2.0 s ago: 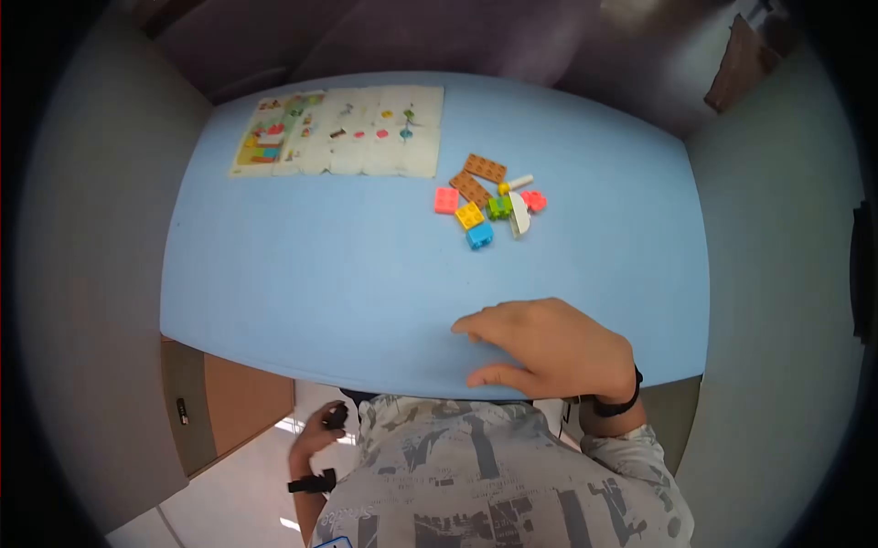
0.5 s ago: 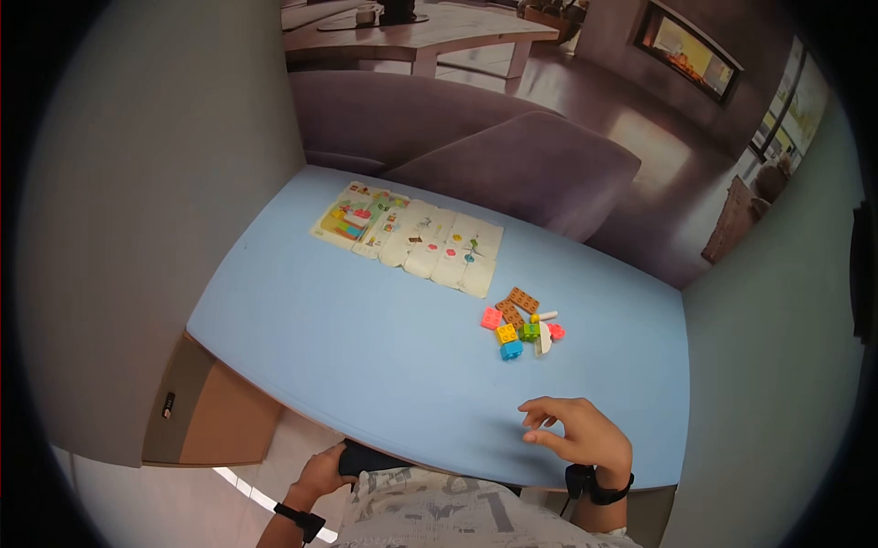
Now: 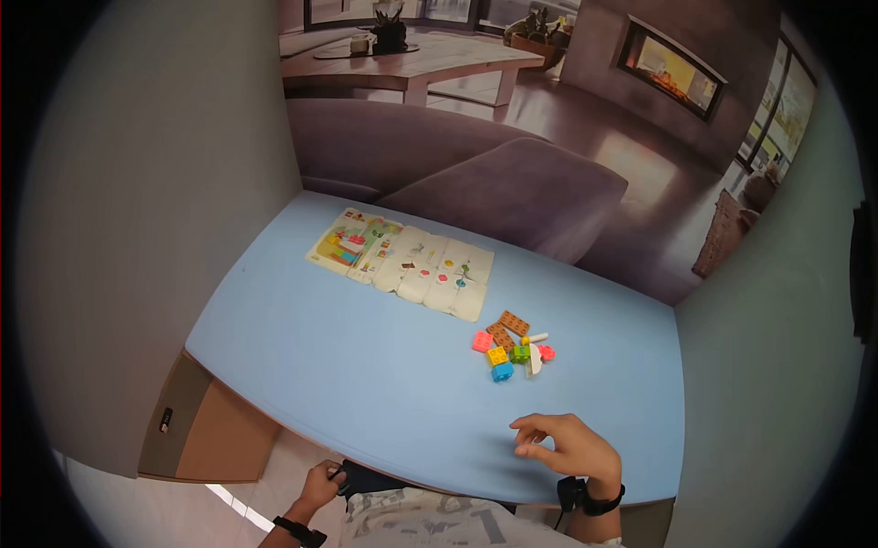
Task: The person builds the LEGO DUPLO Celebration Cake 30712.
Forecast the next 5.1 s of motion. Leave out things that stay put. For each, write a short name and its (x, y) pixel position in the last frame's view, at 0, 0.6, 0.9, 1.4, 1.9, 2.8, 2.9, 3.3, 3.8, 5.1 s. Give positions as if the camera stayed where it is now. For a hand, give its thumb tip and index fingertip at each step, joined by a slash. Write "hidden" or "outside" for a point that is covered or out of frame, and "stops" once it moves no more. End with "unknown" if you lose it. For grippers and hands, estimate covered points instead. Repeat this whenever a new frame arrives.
left hand: (343, 476)/(337, 468) (345, 470)/(338, 461) (356, 479)/(350, 463) (348, 483)/(337, 474) (346, 472)/(342, 473) (337, 479)/(341, 469) (309, 470)/(313, 462) (239, 400)/(248, 388) (526, 278)/(516, 278) (527, 263)/(518, 265)
right hand: (516, 451)/(515, 430) (515, 463)/(514, 442) (523, 469)/(521, 446) (523, 469)/(520, 450) (507, 475)/(503, 456) (513, 486)/(512, 467) (520, 485)/(521, 465) (577, 436)/(577, 434) (564, 292)/(577, 306) (557, 281)/(567, 292)

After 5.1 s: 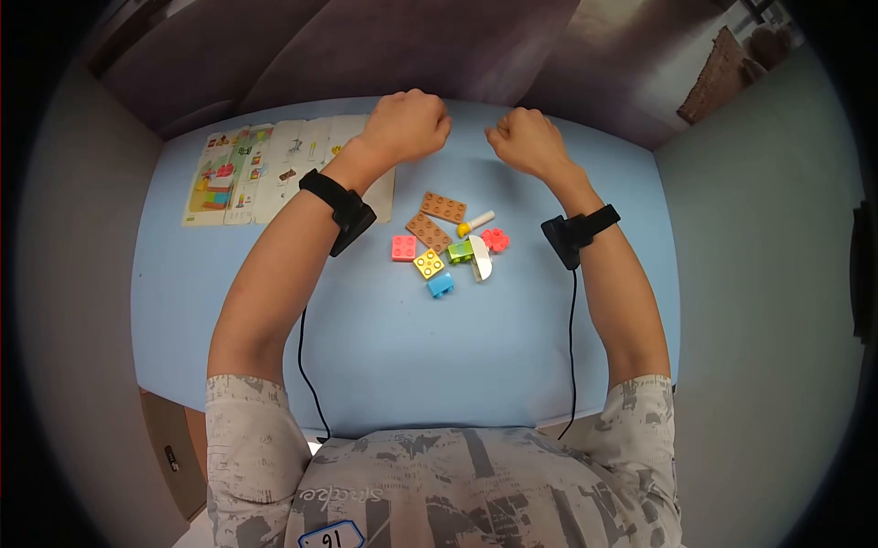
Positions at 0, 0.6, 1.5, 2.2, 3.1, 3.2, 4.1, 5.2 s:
green square brick: (461, 252) (461, 252) (461, 252) (461, 252) (468, 269) (467, 273) (468, 276) (484, 272)
white curved brick: (480, 258) (480, 258) (480, 258) (480, 264) (479, 265) (479, 267) (480, 301) (494, 300)
left hand: (442, 122)/(430, 126) (448, 119)/(437, 126) (449, 122)/(437, 127) (448, 305)/(469, 251) (460, 286)/(471, 257) (464, 285)/(470, 260) (462, 283)/(473, 262) (439, 302)/(440, 275)
right hand: (493, 137)/(510, 149) (484, 137)/(511, 154) (475, 139)/(508, 154) (479, 288)/(482, 243) (476, 288)/(475, 241) (474, 290)/(474, 242) (462, 320)/(498, 296) (485, 288)/(489, 259)

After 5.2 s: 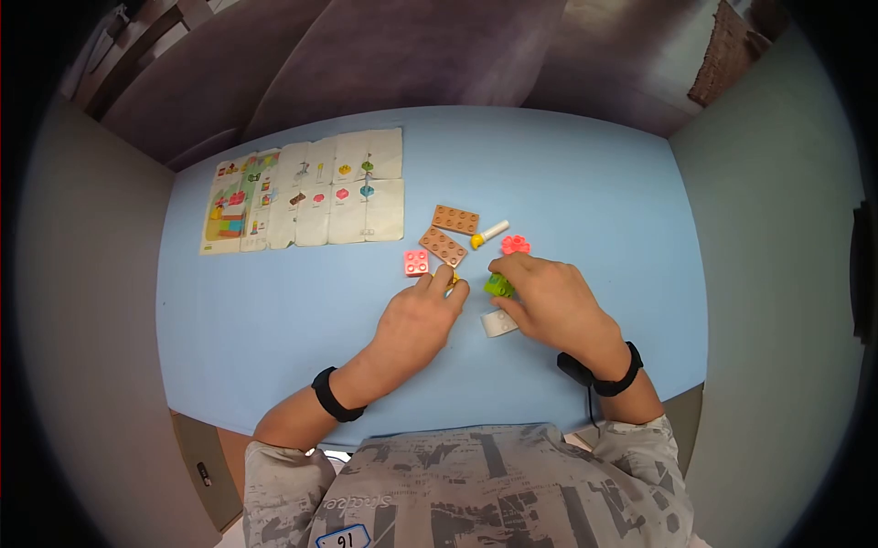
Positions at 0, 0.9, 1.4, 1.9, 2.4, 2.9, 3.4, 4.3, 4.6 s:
blue square brick: hidden (470, 277) (518, 250) (523, 250) (519, 255) (519, 253) (484, 296) (479, 294) (476, 297)
green square brick: (499, 285) (496, 285) (544, 261) (548, 261) (545, 263) (547, 263) (514, 295) (507, 298) (502, 297)
brown flat plate: (456, 221) (456, 221) (452, 220) (449, 219) (458, 230) (469, 246) (462, 306) hidden hidden
brown flat plate: (443, 247) (443, 247) (435, 242) (429, 238) (427, 242) (424, 249) (420, 257) stops
left hand: (457, 317)/(455, 290) (482, 289)/(472, 256) (497, 273)/(495, 213) (488, 274)/(505, 229) (461, 254)/(467, 233) (485, 257)/(477, 230) (487, 267)/(500, 279) (493, 308)/(493, 271) (505, 309)/(494, 258)
right hand: (500, 302)/(502, 273) (491, 301)/(484, 261) (527, 271)/(535, 237) (532, 271)/(542, 242) (527, 276)/(537, 248) (525, 278)/(538, 240) (501, 314)/(499, 274) (500, 313)/(494, 278) (501, 309)/(493, 279)

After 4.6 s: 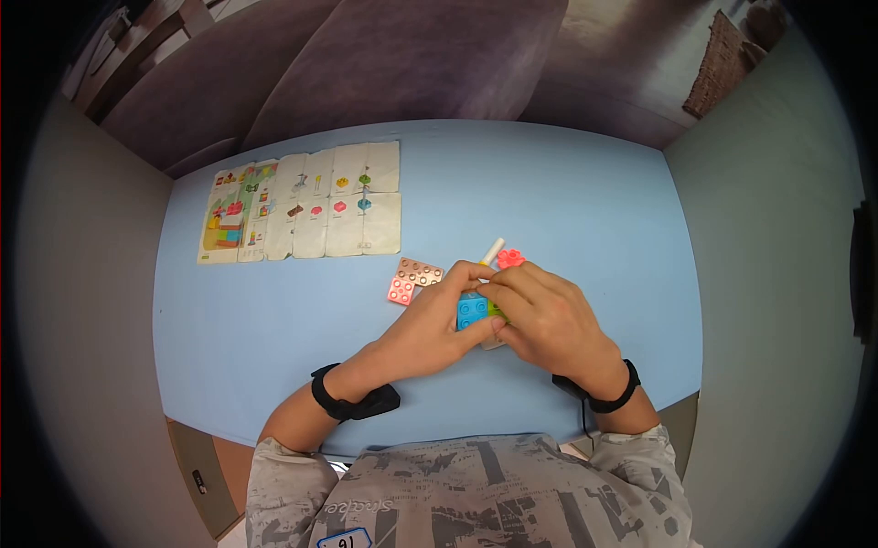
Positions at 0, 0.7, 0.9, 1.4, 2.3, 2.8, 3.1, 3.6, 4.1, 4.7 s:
blue square brick: (472, 311) (472, 306) (474, 309) (479, 322) (449, 354) (459, 343) hidden hidden hidden hidden
green square brick: (498, 311) (498, 314) (500, 319) (505, 329) (467, 355) (468, 344) (468, 338) (477, 333) stops
yellow square brick: (434, 295) (434, 295) (434, 295) (433, 304) (433, 315) (443, 316) (453, 331) (464, 337) stops
left hand: (501, 324)/(490, 273) (491, 320)/(479, 278) (488, 309)/(487, 281) (466, 333)/(473, 271) (427, 321)/(440, 301) (446, 330)/(448, 301) (458, 341)/(456, 319) (465, 353)/(461, 328) (469, 349)/(450, 331) (459, 349)/(452, 329)
right hand: (497, 324)/(489, 295) (478, 325)/(480, 287) (471, 333)/(485, 292) (475, 351)/(499, 315) (462, 367)/(472, 343) (472, 350)/(471, 326) (467, 349)/(470, 324) (477, 346)/(485, 325) (474, 349)/(485, 327) (517, 288)/(530, 245)

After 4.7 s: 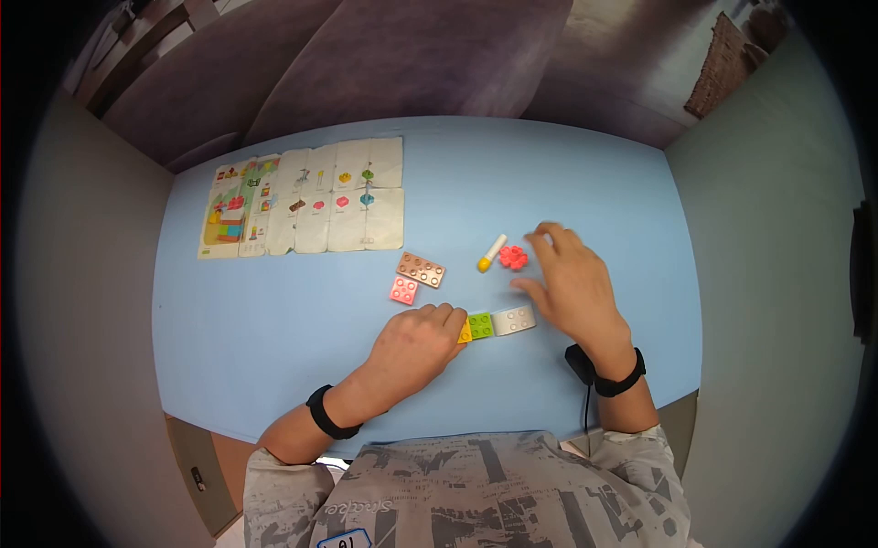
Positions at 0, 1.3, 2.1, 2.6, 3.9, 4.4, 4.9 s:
pink square brick: (403, 289) hidden (390, 277) hidden (486, 325) (478, 316) (481, 324)
pink flower piece: (513, 258) (509, 271) (513, 268) (508, 263) (517, 318) (503, 319) (507, 322)
left hand: (462, 345)/(455, 324) (443, 296)/(438, 223) (398, 303)/(407, 270) (413, 295)/(415, 275) (482, 349)/(484, 310) (459, 351)/(454, 327) (466, 351)/(458, 323)
right hand: (520, 284)/(533, 241) (521, 276)/(521, 270) (520, 275)/(524, 271) (506, 278)/(508, 259) (474, 342)/(485, 324) (469, 334)/(483, 315) (474, 336)/(489, 327)

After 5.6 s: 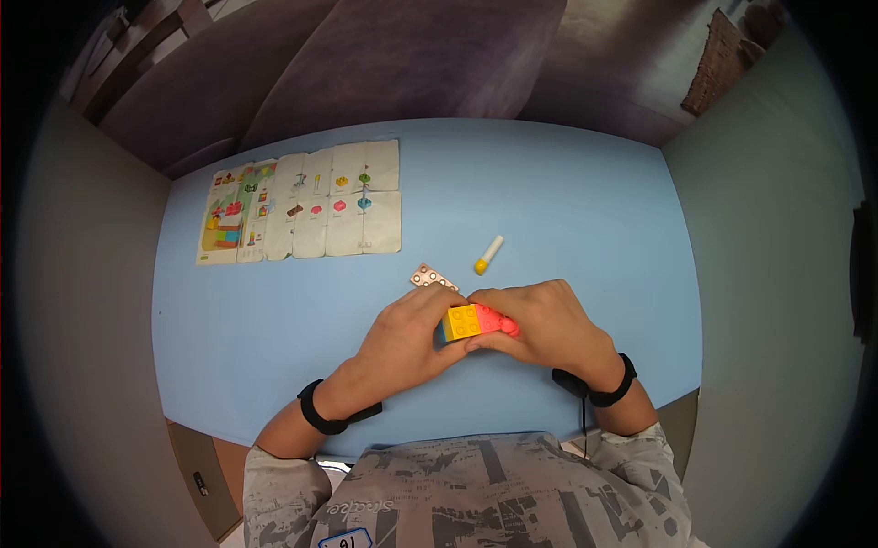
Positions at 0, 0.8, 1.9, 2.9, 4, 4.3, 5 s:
green square brick: hidden (466, 315) (473, 333) (483, 353) hidden hidden (473, 296)
yellow square brick: (462, 322) (514, 260) (534, 264) stops
pink square brick: (487, 319) (538, 268) (552, 275) (552, 275) (552, 275) (552, 275) (542, 281)
pink flower piece: (509, 326) (552, 278) hidden (516, 332) (497, 341) (491, 337) hidden
white curved brick: (512, 323) (512, 323) (501, 323) (481, 320) (469, 326) (463, 323) (463, 313)
left hand: (473, 341)/(463, 302) (460, 331)/(452, 306) (471, 347)/(468, 320) (474, 352)/(472, 304) (467, 351)/(460, 313) (472, 338)/(464, 314) (471, 336)/(463, 297)
right hand: (470, 349)/(477, 302) (511, 281)/(528, 255) (494, 337)/(516, 302) (478, 348)/(492, 310) (461, 351)/(492, 326) (466, 338)/(486, 318) (528, 289)/(541, 256)

